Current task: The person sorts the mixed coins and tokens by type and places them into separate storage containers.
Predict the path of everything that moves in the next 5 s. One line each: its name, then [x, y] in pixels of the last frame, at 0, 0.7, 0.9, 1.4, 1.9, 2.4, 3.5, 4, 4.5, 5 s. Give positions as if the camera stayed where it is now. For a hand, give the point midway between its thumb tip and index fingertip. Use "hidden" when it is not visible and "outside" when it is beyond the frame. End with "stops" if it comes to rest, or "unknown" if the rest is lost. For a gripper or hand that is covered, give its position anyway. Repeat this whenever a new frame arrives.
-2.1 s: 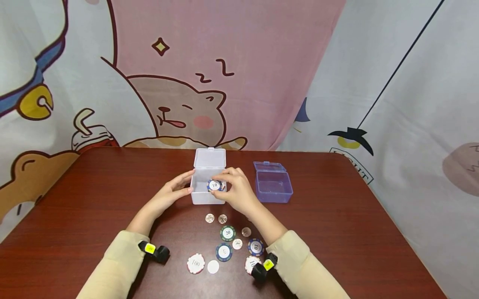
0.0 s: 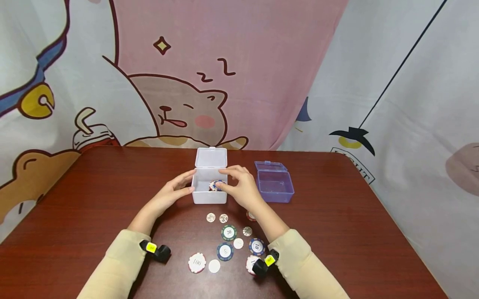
green 20 poker chip: [229, 233] [229, 233] [229, 233] [229, 233] [229, 233] [229, 233] [229, 232] [230, 226] [229, 213] [226, 200]
right hand: [223, 178] [224, 198] [225, 203] [227, 218] [230, 228] [231, 232] [232, 234] [233, 228] [231, 215] [228, 201]

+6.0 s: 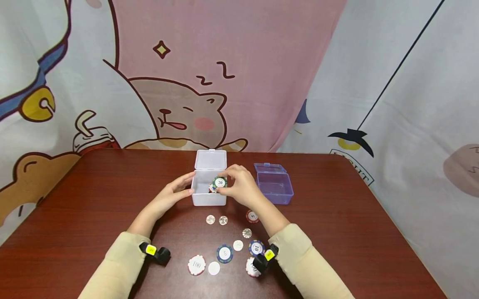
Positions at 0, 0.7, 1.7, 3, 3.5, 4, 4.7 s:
right hand: [222, 183] [221, 180] [220, 179] [224, 208] [223, 222] [224, 239] [226, 254]

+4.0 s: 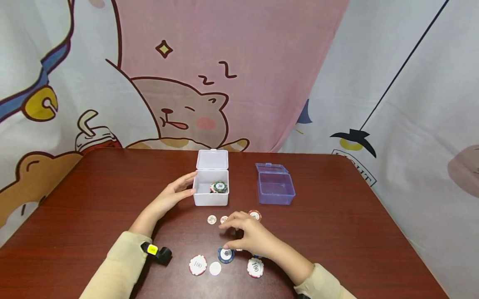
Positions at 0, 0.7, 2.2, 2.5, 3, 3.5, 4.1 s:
blue 50 poker chip: [226, 254] [226, 254] [228, 239] [229, 230] [228, 215] [224, 200] [221, 186]
right hand: [226, 239] [228, 254] [230, 242] [230, 231] [229, 217] [225, 201] [223, 186]

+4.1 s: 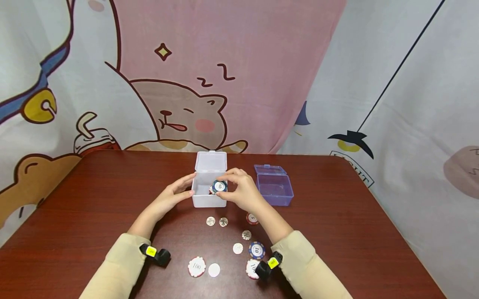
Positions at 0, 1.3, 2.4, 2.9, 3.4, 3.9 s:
right hand: [221, 187] [220, 181] [217, 191] [211, 206] [203, 227] [196, 250]

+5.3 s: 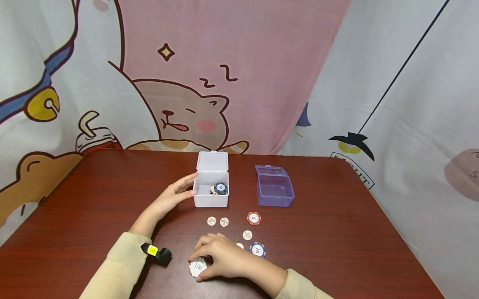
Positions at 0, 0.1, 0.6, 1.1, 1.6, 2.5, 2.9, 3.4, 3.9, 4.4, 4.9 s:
white 100 poker chip: [198, 267] [198, 267] [197, 265] [200, 258] [205, 241] [212, 209] [215, 196] [218, 187] [219, 181] [219, 181] [218, 188]
right hand: [196, 273] [196, 273] [197, 271] [199, 262] [205, 244] [213, 211] [215, 199] [218, 187] [220, 181] stops

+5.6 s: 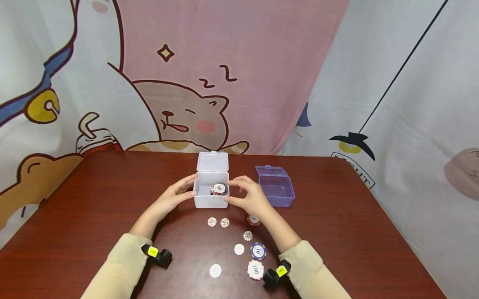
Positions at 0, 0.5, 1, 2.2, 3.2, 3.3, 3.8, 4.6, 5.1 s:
red 5 poker chip: [254, 220] [254, 220] [254, 220] [254, 219] [252, 219] [251, 219] [246, 214] [233, 195] [225, 183]
right hand: [230, 192] [237, 204] [249, 212] [256, 221] [253, 221] [252, 220] [247, 215] [233, 196] [227, 185]

